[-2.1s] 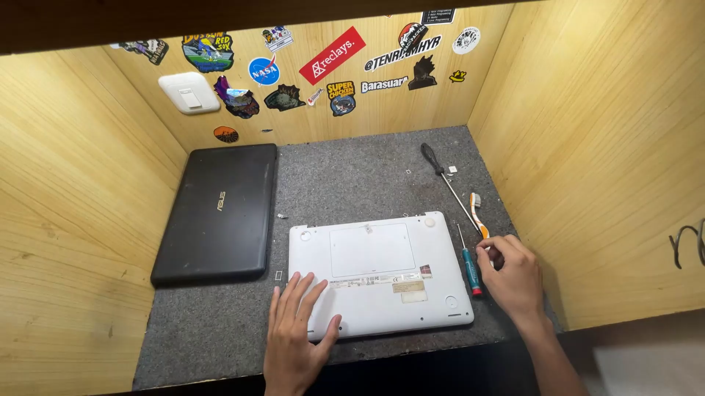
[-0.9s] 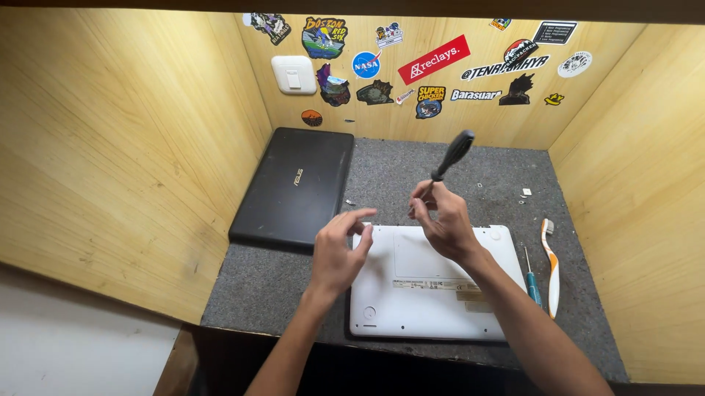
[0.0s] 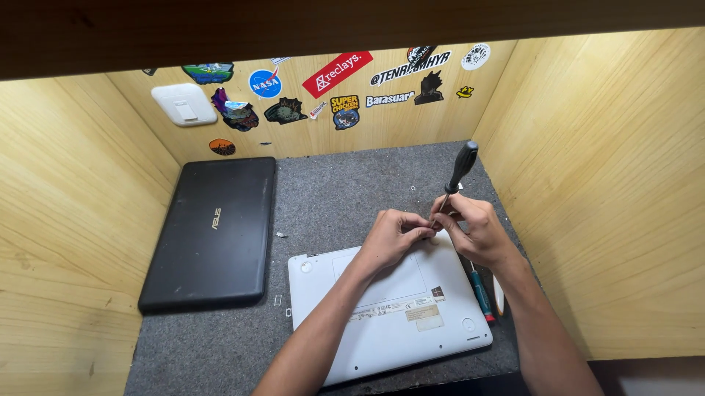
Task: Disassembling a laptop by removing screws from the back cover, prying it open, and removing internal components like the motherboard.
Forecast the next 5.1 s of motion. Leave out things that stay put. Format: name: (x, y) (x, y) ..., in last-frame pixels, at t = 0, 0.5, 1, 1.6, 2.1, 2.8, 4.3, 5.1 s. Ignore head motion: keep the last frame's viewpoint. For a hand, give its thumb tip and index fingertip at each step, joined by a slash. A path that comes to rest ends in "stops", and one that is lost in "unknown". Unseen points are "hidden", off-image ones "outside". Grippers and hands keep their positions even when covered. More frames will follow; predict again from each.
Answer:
black-handled screwdriver: (447, 196) (454, 198) (449, 194) (455, 195) (434, 200) (442, 203) (552, 325) (496, 278)
white laptop: (388, 305) (387, 302) (387, 301) (387, 301) (386, 301) (385, 303) (361, 266) (357, 265)
left hand: (431, 231)/(438, 229) (432, 232)/(435, 229) (437, 234)/(432, 233) (438, 234)/(440, 228) (435, 234)/(437, 230) (446, 242)/(441, 224) (423, 245)/(424, 220) (468, 300)/(476, 301)
right hand: (436, 212)/(432, 213) (439, 218)/(432, 218) (433, 219)/(425, 215) (437, 219)/(430, 212) (428, 218)/(421, 213) (429, 217)/(428, 204) (515, 320)/(515, 316) (476, 284)/(476, 285)

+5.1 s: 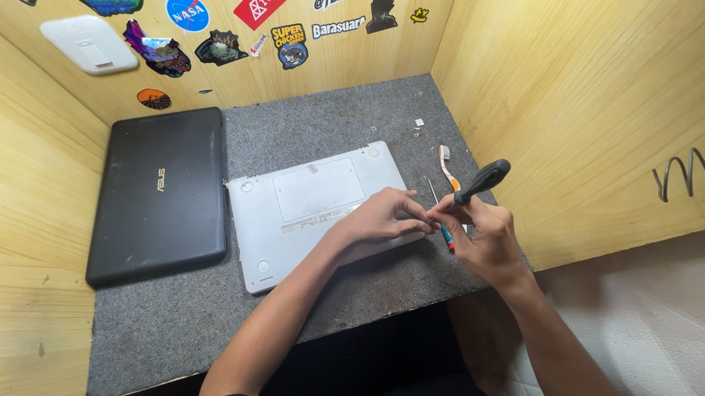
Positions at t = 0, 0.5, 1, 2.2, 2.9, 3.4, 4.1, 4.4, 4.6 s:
black-handled screwdriver: (457, 202) (456, 188) (455, 193) (457, 188) (456, 187) (451, 193) (407, 211) (400, 206) (401, 204)
left hand: (433, 230)/(441, 230) (433, 232)/(430, 228) (436, 236)/(432, 230) (439, 223)/(444, 220) (444, 221)/(432, 222) (435, 223)/(447, 228) (391, 238)/(402, 235) (392, 234)/(401, 232) (397, 239)/(401, 232)
right hand: (438, 211)/(438, 212) (435, 206)/(434, 194) (433, 213)/(433, 221) (468, 177)/(465, 207) (468, 175)/(459, 184) (476, 162)/(469, 207) (406, 200)/(453, 215) (399, 189)/(442, 202) (412, 188)/(443, 190)

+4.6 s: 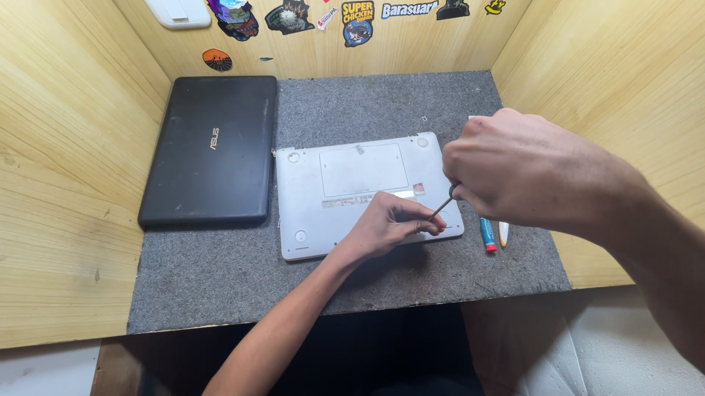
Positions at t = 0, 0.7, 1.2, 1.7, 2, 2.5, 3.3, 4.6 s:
black-handled screwdriver: (453, 196) (437, 196) (439, 199) (448, 198) (441, 201) (449, 196) (444, 200) (456, 197)
left hand: (440, 231)/(444, 225) (423, 223)/(442, 229) (437, 229)/(439, 223) (441, 229)/(435, 227) (435, 230)/(451, 208) (438, 229)/(443, 223) (432, 225)/(438, 222) (443, 228)/(442, 226)
right hand: (471, 180)/(506, 187) (451, 171)/(468, 205) (470, 180)/(482, 194) (446, 196)/(496, 186) (467, 176)/(486, 199) (443, 186)/(505, 179) (464, 180)/(463, 203) (489, 178)/(492, 199)

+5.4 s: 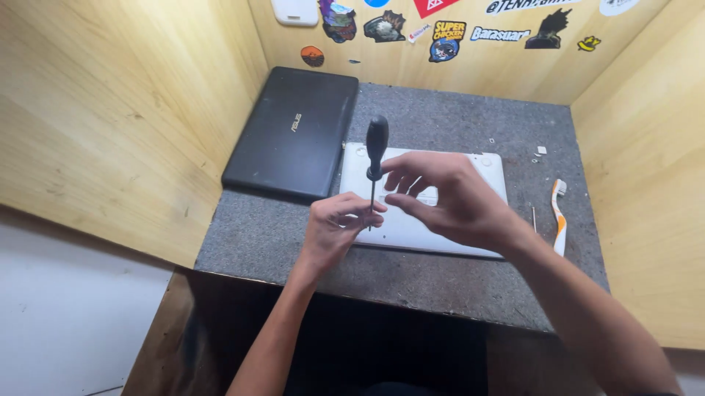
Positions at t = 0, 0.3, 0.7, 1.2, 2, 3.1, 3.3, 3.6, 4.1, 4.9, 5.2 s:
black-handled screwdriver: (373, 183) (378, 194) (391, 197) (396, 200) (398, 204) (395, 206) (394, 198) (393, 204) (385, 206) (396, 201) (395, 212)
left hand: (384, 217)/(388, 207) (395, 226)/(397, 215) (398, 225)/(400, 209) (399, 221)/(401, 211) (401, 227)/(397, 221) (402, 229)/(398, 224) (401, 227)/(402, 216) (394, 226)/(399, 223) (395, 227)/(379, 232) (401, 225)/(395, 222) (399, 227)/(402, 225)
right hand: (393, 200)/(376, 170) (386, 202)/(374, 189) (384, 210)/(391, 197) (390, 207)/(395, 200) (390, 212)/(385, 203) (387, 220)/(382, 201) (389, 208)/(395, 202) (390, 213)/(390, 207) (387, 216)/(396, 207) (389, 216)/(383, 205) (392, 221)/(385, 217)

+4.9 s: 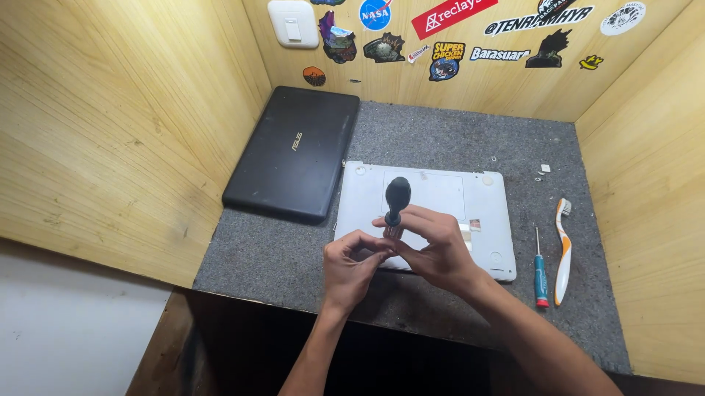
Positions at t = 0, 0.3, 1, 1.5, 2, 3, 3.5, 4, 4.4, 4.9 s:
black-handled screwdriver: (392, 224) (391, 235) (379, 241) (381, 224) (390, 229) (337, 215) (503, 129) (519, 161) (524, 155) (524, 155)
left hand: (398, 248)/(391, 245) (396, 250)/(398, 248) (398, 253)/(401, 253) (395, 250)/(395, 242) (403, 255)/(393, 239) (349, 243)/(342, 234) (341, 226)/(343, 212) (473, 181)/(462, 169) (482, 167)/(468, 167) (487, 162)/(473, 171)
right hand: (384, 240)/(378, 229) (387, 245)/(379, 242) (380, 248)/(375, 246) (379, 241)/(373, 239) (379, 244)/(370, 237) (332, 234)/(324, 234) (512, 148)/(503, 145) (523, 174)/(529, 164) (513, 172)/(504, 177) (506, 164)/(492, 167)

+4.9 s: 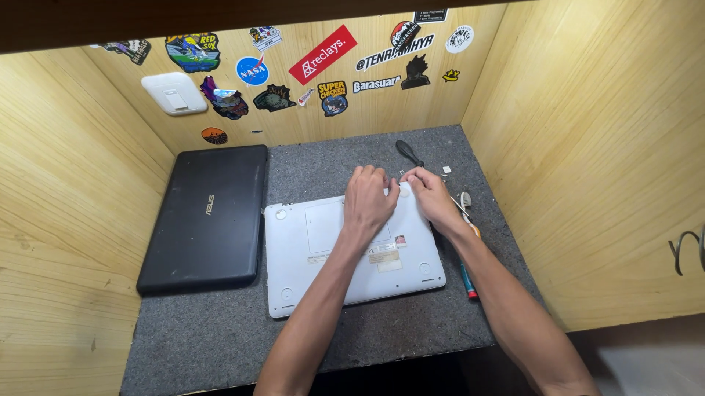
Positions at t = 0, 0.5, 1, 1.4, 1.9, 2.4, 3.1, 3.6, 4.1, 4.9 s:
white laptop: (352, 249) (351, 248) (346, 255) (350, 254) (347, 257) (345, 260) (350, 261) (339, 262) (329, 266) (332, 279)
left hand: (392, 180)/(384, 191) (400, 184)/(393, 191) (401, 187)/(392, 194) (417, 199)/(415, 185) (430, 196)/(422, 192) (426, 186)/(419, 185) (438, 175)/(427, 192) (450, 173)/(425, 198) (451, 188)/(425, 208) (460, 225)/(443, 231)
right hand: (412, 176)/(402, 182) (423, 160)/(397, 189) (407, 170)/(391, 189) (420, 156)/(384, 179) (422, 147)/(391, 171) (421, 151)/(385, 174) (434, 156)/(403, 172) (436, 155)/(400, 174) (419, 160)/(395, 181) (423, 238)/(414, 251)

